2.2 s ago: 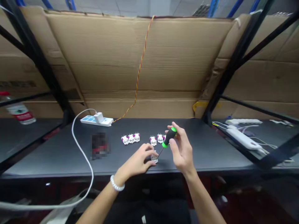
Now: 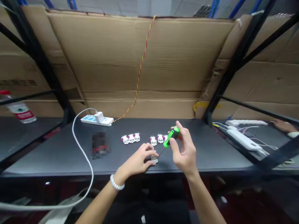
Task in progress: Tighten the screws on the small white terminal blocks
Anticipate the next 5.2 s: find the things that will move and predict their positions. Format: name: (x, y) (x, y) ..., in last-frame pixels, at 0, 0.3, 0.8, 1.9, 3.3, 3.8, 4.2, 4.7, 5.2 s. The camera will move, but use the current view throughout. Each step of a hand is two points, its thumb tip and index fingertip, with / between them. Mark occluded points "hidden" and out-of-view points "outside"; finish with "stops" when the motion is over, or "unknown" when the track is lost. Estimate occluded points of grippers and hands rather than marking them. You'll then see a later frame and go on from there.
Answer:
green and black screwdriver: (171, 138) (170, 139) (171, 138) (170, 139) (177, 137) (185, 135) (186, 134) (169, 138) (165, 139)
left hand: (156, 163)/(159, 159) (156, 163)/(159, 158) (157, 163)/(160, 158) (156, 164)/(160, 159) (154, 155)/(153, 158) (153, 152)/(153, 157) (153, 149)/(156, 149) (151, 161)/(156, 153) (153, 163)/(156, 154)
right hand: (172, 139)/(176, 122) (171, 139)/(176, 122) (172, 139)/(176, 122) (171, 140)/(175, 122) (179, 139)/(184, 121) (185, 137)/(192, 119) (186, 136)/(192, 119) (168, 138)/(173, 124) (163, 140)/(168, 125)

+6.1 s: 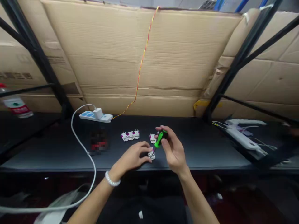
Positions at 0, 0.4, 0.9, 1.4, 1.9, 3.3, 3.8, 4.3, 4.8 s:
green and black screwdriver: (160, 139) (164, 139) (161, 139) (165, 137) (164, 139) (160, 139) (164, 141) stops
right hand: (163, 141)/(160, 128) (161, 137)/(165, 126) (164, 141)/(165, 127) (168, 137)/(169, 123) (164, 138)/(165, 126) (161, 140)/(162, 125) (162, 142)/(166, 129) (162, 141)/(169, 127) (162, 142)/(169, 127)

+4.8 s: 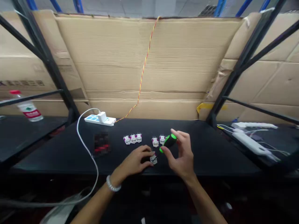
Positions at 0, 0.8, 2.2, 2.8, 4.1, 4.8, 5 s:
right hand: (165, 146)/(171, 130) (166, 145)/(174, 128) (169, 144)/(170, 127) (170, 144)/(170, 127) (168, 144)/(169, 129) (164, 143)/(168, 130) (170, 143)/(171, 127)

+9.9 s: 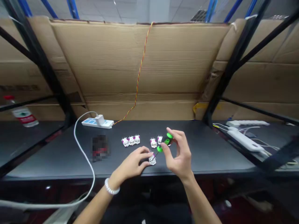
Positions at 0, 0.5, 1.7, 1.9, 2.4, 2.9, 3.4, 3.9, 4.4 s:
green and black screwdriver: (164, 143) (169, 141) (186, 138) (187, 138) (189, 138) (192, 138) (192, 138) (190, 138) (186, 140)
small white terminal block: (152, 161) (152, 160) hidden hidden hidden (145, 146) (147, 143) stops
small white terminal block: (137, 139) (137, 139) (137, 139) (137, 139) (137, 139) (137, 139) (137, 139) (137, 141) (140, 156)
left hand: (151, 163)/(156, 156) (152, 165)/(155, 154) (155, 164)/(163, 162) (156, 164)/(163, 163) (146, 153)/(151, 153) (146, 148)/(150, 147) (147, 146)/(151, 140) (134, 149)/(140, 144) (140, 160)/(145, 151)
right hand: (164, 144)/(167, 129) (167, 140)/(172, 130) (182, 136)/(191, 127) (183, 136)/(193, 127) (185, 136)/(194, 126) (187, 135)/(197, 126) (186, 135)/(195, 126) (185, 137)/(194, 127) (184, 139)/(190, 127)

